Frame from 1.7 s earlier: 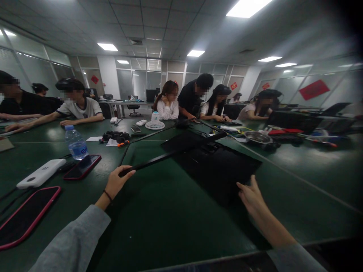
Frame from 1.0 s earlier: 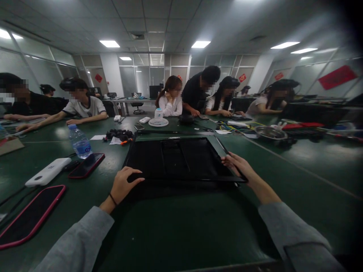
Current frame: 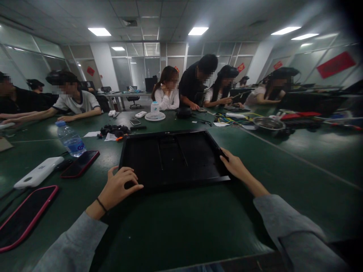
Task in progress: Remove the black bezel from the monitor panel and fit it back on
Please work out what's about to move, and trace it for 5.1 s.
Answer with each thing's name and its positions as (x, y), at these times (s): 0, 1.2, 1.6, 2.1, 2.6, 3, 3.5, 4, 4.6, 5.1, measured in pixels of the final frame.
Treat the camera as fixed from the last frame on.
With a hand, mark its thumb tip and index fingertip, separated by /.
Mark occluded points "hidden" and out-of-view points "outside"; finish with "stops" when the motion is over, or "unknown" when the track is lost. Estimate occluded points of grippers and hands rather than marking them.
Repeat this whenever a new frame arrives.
black monitor bezel frame: (172, 156) (172, 150) (172, 150) (170, 151) (170, 152) (169, 153) (171, 151) (172, 150) (223, 150) (277, 149)
black monitor panel: (172, 157) (172, 150) (173, 150) (171, 151) (170, 152) (170, 152) (171, 151) (172, 150) (223, 150) (278, 150)
left hand: (140, 187)/(137, 184) (127, 155)/(127, 157) (127, 156)/(126, 158) (129, 156)/(126, 157) (128, 157)/(126, 157) (128, 157)/(125, 158) (128, 157)/(126, 154) (125, 157)/(124, 155) stops
right hand: (221, 156)/(219, 147) (215, 149)/(213, 143) (215, 148)/(212, 143) (215, 148)/(214, 146) (215, 149)/(214, 147) (215, 149)/(214, 147) (214, 151)/(213, 148) (210, 151)/(211, 144) unknown

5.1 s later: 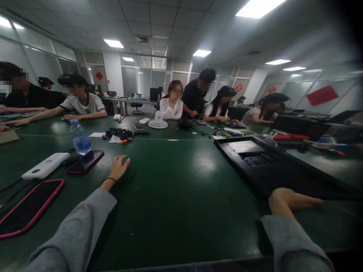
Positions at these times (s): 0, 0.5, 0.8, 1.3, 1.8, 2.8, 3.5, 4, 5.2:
black monitor bezel frame: (269, 165) (240, 141) (199, 141) (174, 147) (175, 156) (175, 162) (180, 145) (177, 167) (178, 177)
black monitor panel: (269, 165) (262, 161) stops
left hand: (128, 160)/(127, 156) (129, 159)/(127, 156) (127, 156)/(125, 152) (128, 157)/(127, 159) (131, 159)/(128, 167) (135, 165)/(129, 173) (132, 159)/(126, 161) (131, 162)/(127, 161) (134, 165)/(131, 159)
right hand: (293, 183)/(319, 183) (250, 165)/(266, 155) (228, 160)/(242, 150) (213, 160)/(217, 153) (216, 163)/(216, 157) (217, 167)/(217, 165) (222, 156)/(223, 152) (215, 157)/(214, 155) (215, 158)/(214, 156)

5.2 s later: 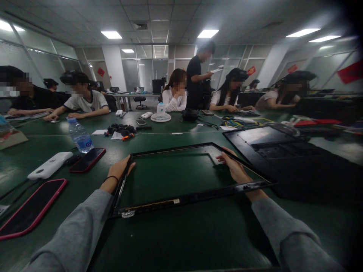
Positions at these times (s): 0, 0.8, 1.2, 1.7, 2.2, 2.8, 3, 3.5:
black monitor bezel frame: (181, 173) (181, 173) (181, 172) (181, 141) (182, 160) (177, 140) (175, 147) (174, 157)
left hand: (134, 163)/(131, 156) (134, 163)/(131, 156) (135, 162)/(131, 157) (127, 154)/(125, 160) (130, 155)/(127, 161) (126, 152)/(123, 157) (128, 155)/(124, 159) (129, 161)/(126, 161)
right hand: (222, 152)/(221, 149) (222, 152)/(221, 149) (221, 153)/(220, 150) (227, 148)/(227, 149) (233, 147)/(230, 147) (226, 148)/(226, 153) (222, 151)/(224, 159) (217, 158)/(218, 159)

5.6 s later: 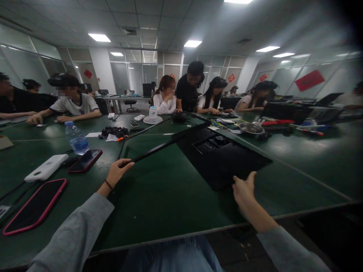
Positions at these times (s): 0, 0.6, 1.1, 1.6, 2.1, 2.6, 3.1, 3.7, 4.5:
black monitor bezel frame: (166, 136) (166, 142) (167, 149) stops
black monitor panel: (218, 153) (166, 147) (167, 149) stops
left hand: (134, 163)/(131, 161) (136, 166)/(132, 163) (142, 173)/(138, 170) (130, 161)/(124, 155) (127, 163)/(124, 161) (127, 160)/(124, 158) (127, 153)/(126, 161) (127, 154)/(124, 156) (125, 155)/(122, 155)
right hand: (231, 176)/(255, 172) (213, 141)/(208, 140) (205, 151)/(205, 142) (204, 153)/(204, 146) (206, 153)/(205, 147) (204, 151)/(204, 148) (205, 149)/(204, 148) (205, 151)/(203, 149) (203, 152)/(201, 147)

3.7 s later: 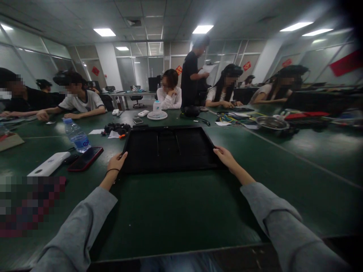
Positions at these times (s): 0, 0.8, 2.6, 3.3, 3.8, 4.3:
black monitor bezel frame: (169, 148) (168, 149) hidden (243, 130) (183, 136) (170, 153)
black monitor panel: (169, 148) (169, 149) hidden (263, 146) stops
left hand: (127, 153)/(125, 154) (124, 154)/(122, 154) (123, 152)/(126, 155) (123, 153)/(126, 155) (123, 150)/(118, 144) (128, 157)/(127, 156)

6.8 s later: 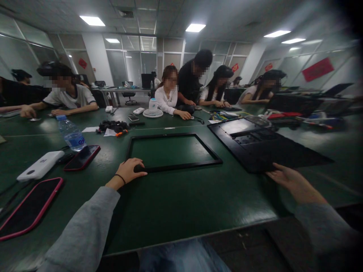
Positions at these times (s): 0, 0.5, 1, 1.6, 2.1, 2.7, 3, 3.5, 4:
black monitor bezel frame: (171, 151) (170, 140) (169, 128) (171, 138) (172, 141) (169, 143) stops
black monitor panel: hidden hidden (191, 144) (171, 141) (172, 142) stops
left hand: (146, 173)/(143, 168) (143, 161)/(140, 159) (140, 157)/(136, 155) (143, 160)/(139, 158) (145, 164)/(143, 161) (131, 155)/(125, 149) stops

